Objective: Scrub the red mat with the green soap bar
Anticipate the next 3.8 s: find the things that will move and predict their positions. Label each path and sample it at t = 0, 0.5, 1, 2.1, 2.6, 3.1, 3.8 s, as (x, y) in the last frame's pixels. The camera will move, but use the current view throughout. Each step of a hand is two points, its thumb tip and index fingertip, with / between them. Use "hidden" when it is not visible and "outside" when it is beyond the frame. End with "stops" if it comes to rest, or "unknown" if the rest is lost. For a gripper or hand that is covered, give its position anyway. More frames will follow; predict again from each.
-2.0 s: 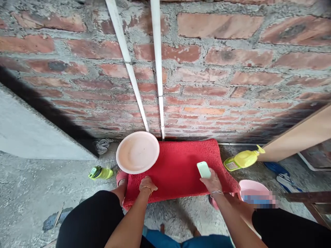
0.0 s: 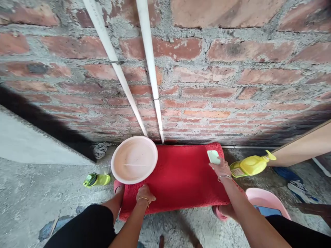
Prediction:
pale green soap bar: (214, 158) (170, 159) (219, 177) (208, 194) (149, 206) (215, 202) (183, 212)
left hand: (152, 200)/(148, 190) (151, 200)/(147, 190) (153, 200)/(148, 189) (151, 194)/(152, 191) (145, 188)/(146, 188) unknown
right hand: (210, 163)/(218, 158) (172, 168)/(173, 158) (215, 183)/(222, 177) (206, 204)/(210, 197) (151, 219)/(152, 204) (214, 213)/(216, 202) (189, 212)/(184, 209)

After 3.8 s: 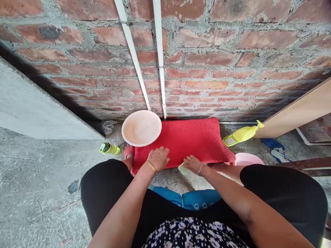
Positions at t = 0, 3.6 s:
pale green soap bar: (184, 168) (207, 147)
right hand: (188, 167)/(184, 167) (203, 151)/(206, 147)

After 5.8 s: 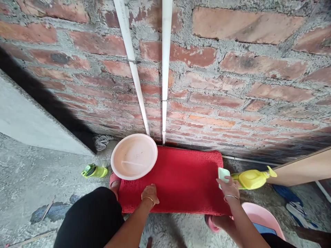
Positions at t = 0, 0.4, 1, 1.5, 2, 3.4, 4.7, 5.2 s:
pale green soap bar: (215, 173) (167, 154) (218, 165) (163, 177) (184, 155) (223, 168) (162, 166) (227, 184)

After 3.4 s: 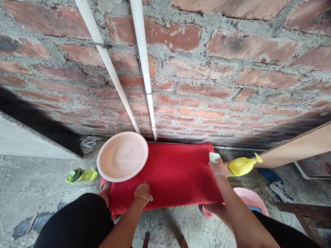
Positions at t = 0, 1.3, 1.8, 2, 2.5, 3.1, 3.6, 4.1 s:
pale green soap bar: (215, 159) (155, 164) (218, 174) (214, 180) (174, 188) (156, 193) (171, 192) (188, 185)
right hand: (208, 162)/(214, 160) (155, 171)/(157, 164) (213, 178)/(218, 176) (209, 183)/(215, 182) (177, 202)/(177, 191) (157, 206)/(158, 195) (172, 205)/(173, 194) (184, 192)/(189, 187)

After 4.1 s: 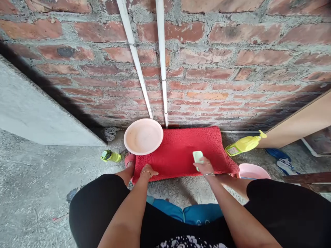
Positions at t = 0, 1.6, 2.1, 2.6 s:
pale green soap bar: (198, 158) (178, 152) (181, 161) (185, 174)
right hand: (195, 164)/(199, 161) (180, 159)/(180, 153) unknown

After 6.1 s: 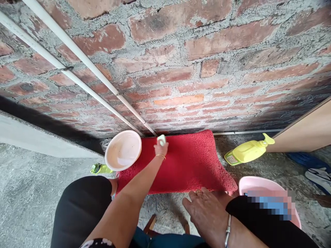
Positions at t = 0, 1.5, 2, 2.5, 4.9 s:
pale green soap bar: (161, 141) (183, 167) (153, 144) (195, 143) (203, 171)
left hand: (162, 142)/(156, 141) (179, 167)/(173, 160) (160, 145)/(153, 143) (200, 148)/(192, 141) (204, 182)/(199, 169)
right hand: (190, 212)/(186, 204) (187, 206)/(181, 198) (186, 215)/(187, 212) (188, 210)/(188, 215) (192, 198)/(185, 190)

